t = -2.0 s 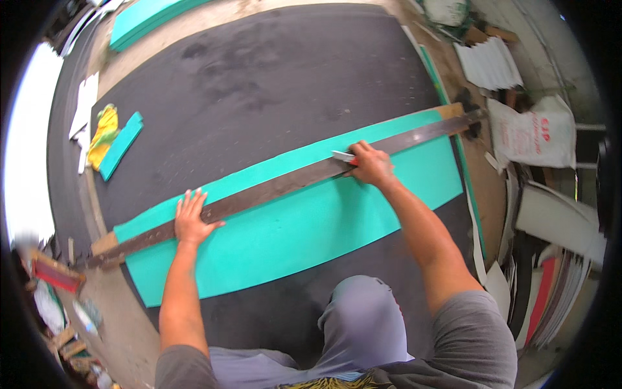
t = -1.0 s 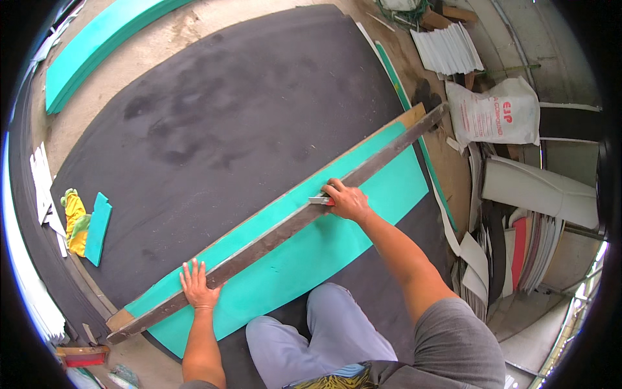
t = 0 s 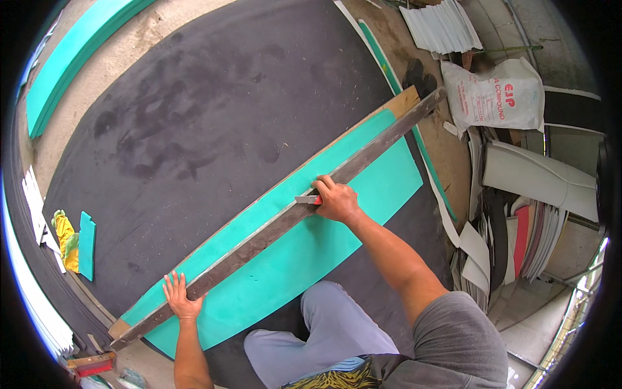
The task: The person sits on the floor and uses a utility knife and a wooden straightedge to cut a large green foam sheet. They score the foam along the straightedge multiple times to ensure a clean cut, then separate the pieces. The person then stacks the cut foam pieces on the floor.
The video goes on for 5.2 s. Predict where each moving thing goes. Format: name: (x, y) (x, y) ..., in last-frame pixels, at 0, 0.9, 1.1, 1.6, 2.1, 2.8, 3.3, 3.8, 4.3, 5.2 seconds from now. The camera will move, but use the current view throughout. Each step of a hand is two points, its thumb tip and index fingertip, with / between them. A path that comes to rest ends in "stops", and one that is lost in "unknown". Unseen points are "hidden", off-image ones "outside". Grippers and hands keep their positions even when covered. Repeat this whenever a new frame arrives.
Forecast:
long dark brown straightedge: (262, 239) (258, 241) (245, 249) (234, 249) stops
red utility knife: (314, 200) (319, 194) (298, 221) (303, 199) stops
left hand: (203, 294)/(180, 273) (208, 291)/(186, 272) (215, 285)/(192, 264) (210, 283)/(184, 265) (207, 283)/(183, 268) (205, 284)/(184, 271) stops
right hand: (318, 207)/(316, 185) (322, 206)/(316, 180) (304, 227)/(287, 198) (305, 206)/(292, 186) stops

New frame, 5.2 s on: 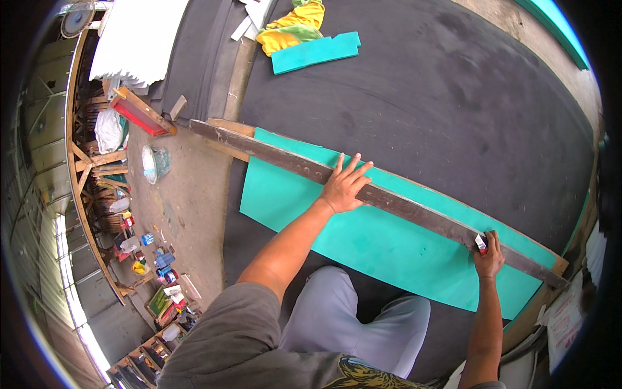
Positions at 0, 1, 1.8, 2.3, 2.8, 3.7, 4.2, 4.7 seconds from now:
long dark brown straightedge: (420, 215) (420, 215) (422, 215) (427, 222) (425, 223) (421, 223) (419, 221) (406, 212)
red utility knife: (482, 246) (482, 247) (469, 242) (464, 245) (446, 222) (440, 205) (433, 202) (426, 192)
left hand: (366, 204)/(368, 181) (362, 202)/(367, 181) (375, 198)/(368, 160) (367, 197)/(362, 163) (369, 200)/(363, 166) (374, 205)/(366, 171) (386, 209)/(377, 175) (308, 146)/(305, 137)
right hand: (476, 250)/(488, 233) (477, 250)/(488, 233) (467, 246)/(479, 232) (460, 246)/(478, 231) (441, 222)/(457, 214) (435, 204)/(444, 207) (424, 201)/(438, 201) (419, 195)/(432, 194)

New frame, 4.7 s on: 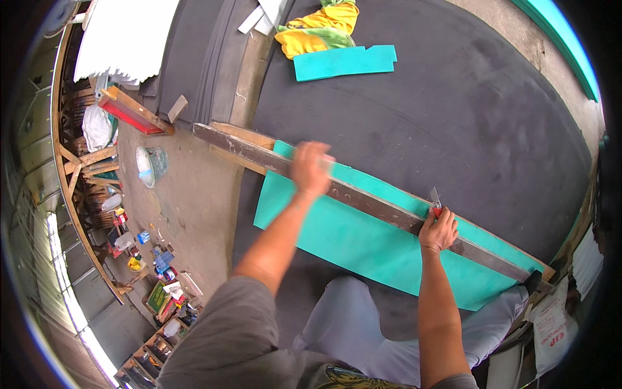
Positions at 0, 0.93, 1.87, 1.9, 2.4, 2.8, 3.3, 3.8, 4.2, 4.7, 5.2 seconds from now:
long dark brown straightedge: (418, 225) (413, 218) (413, 215) (414, 216) (412, 215) (405, 217) (397, 217) (379, 216) (375, 218) (376, 218) (409, 224)
red utility knife: (437, 207) (341, 174) (294, 160) (294, 160) (290, 160) (294, 163) (328, 180) (381, 206) (426, 228) (472, 249) (471, 240)
left hand: (329, 161)/(325, 150) (273, 138)/(273, 138) (273, 138)/(275, 139) (273, 138)/(275, 139) (273, 138)/(274, 139) (271, 139)/(272, 140) (266, 138)/(269, 138) (260, 137)/(263, 138) (255, 136)/(257, 136) (247, 136)/(250, 135) (252, 140)/(240, 131)
right hand: (431, 209)/(443, 208) (341, 184)/(346, 171) (303, 171)/(307, 168) (303, 171)/(308, 167) (296, 169)/(303, 166) (303, 175)/(307, 167) (341, 195)/(345, 187) (395, 222)/(397, 214) (440, 241)/(441, 235) (483, 259)/(484, 253) (482, 257)/(484, 251)

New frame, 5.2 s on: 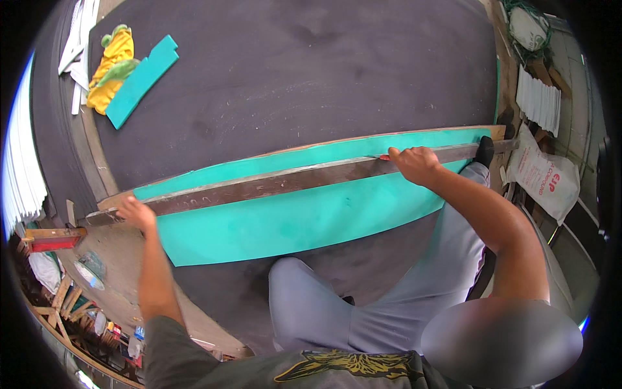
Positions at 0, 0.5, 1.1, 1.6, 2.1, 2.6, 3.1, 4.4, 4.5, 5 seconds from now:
long dark brown straightedge: (306, 178) (329, 173) (348, 173) (341, 176) (335, 179) (340, 183) (349, 185) (379, 172) (377, 172) (323, 171)
red utility knife: (385, 158) (382, 162) (375, 162) (373, 164) (370, 166) (413, 165) (461, 161) (499, 133) (477, 134) (335, 144)
left hand: (137, 186)/(127, 184) (213, 164)/(193, 170) (211, 163)/(194, 164) unknown
right hand: (408, 168)/(408, 161) (398, 169)/(398, 163) (390, 172)/(391, 163) (389, 172)/(387, 162) (395, 183)/(386, 165) (432, 174)/(430, 165) (474, 166)/(473, 161) (499, 138)/(502, 135) (477, 138)/(481, 134) (346, 150)/(349, 142)

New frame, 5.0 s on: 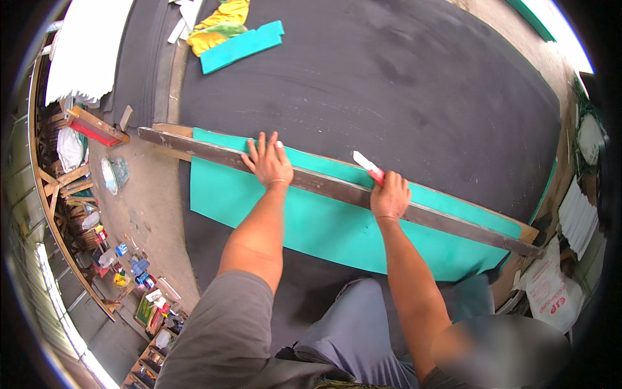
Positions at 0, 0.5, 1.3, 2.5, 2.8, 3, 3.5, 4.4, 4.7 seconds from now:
long dark brown straightedge: (355, 194) (352, 196) (343, 192) (332, 199) (330, 186) (321, 156) (318, 108) (329, 140) (279, 225)
red utility knife: (374, 174) (381, 182) (378, 181) (379, 198) (386, 182) (397, 157) (408, 130) (417, 148) (348, 129)
large green foam sheet: (345, 216) (345, 216) (345, 216) (345, 216) (345, 216) (345, 216) (317, 204) (335, 211) (306, 233)
left hand: (277, 142)/(274, 133) (287, 151)/(285, 144) (290, 152)/(287, 147) (291, 173)/(282, 147) (281, 145)/(276, 121) (290, 116)/(284, 89) (218, 132)/(199, 128) (204, 141)/(209, 146) (187, 148)/(195, 150)
right hand: (381, 183)/(387, 177) (383, 189)/(389, 184) (382, 189)/(388, 183) (381, 200)/(391, 180) (397, 187)/(400, 163) (408, 164)/(411, 139) (415, 137)/(417, 111) (420, 152)/(425, 134) (342, 137)/(356, 127)

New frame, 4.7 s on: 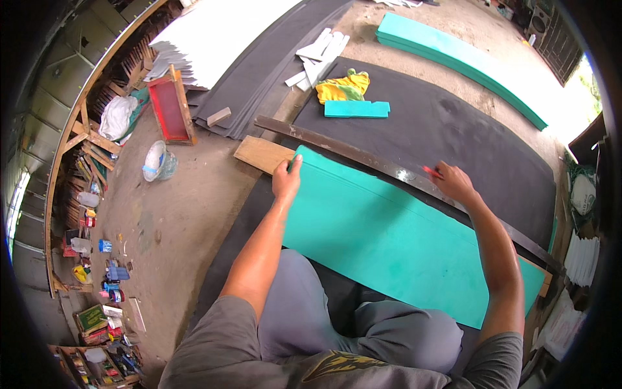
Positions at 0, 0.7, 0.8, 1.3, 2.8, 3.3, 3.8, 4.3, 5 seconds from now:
red utility knife: (433, 173) (315, 161) (313, 155) (325, 152) (331, 189) (355, 196) (344, 195) (344, 194) (372, 198)
large green foam sheet: (406, 241) (386, 274) (386, 286) (382, 291) (394, 290) (400, 291) (397, 296) stops
left hand: (299, 157)/(294, 168) (304, 179)/(301, 178) (305, 183)/(302, 178) (309, 188)/(305, 173) (311, 183)/(308, 181) (310, 182)/(305, 171) (312, 186)/(309, 168) (311, 188)/(308, 171) (318, 183)/(313, 167)
right hand: (431, 177)/(437, 173) (311, 176)/(326, 152) (304, 171)/(323, 154) (330, 169)/(337, 151) (356, 210)/(347, 184) (373, 215)/(372, 199) (361, 211)/(359, 194) (367, 214)/(364, 196) (385, 210)/(387, 202)

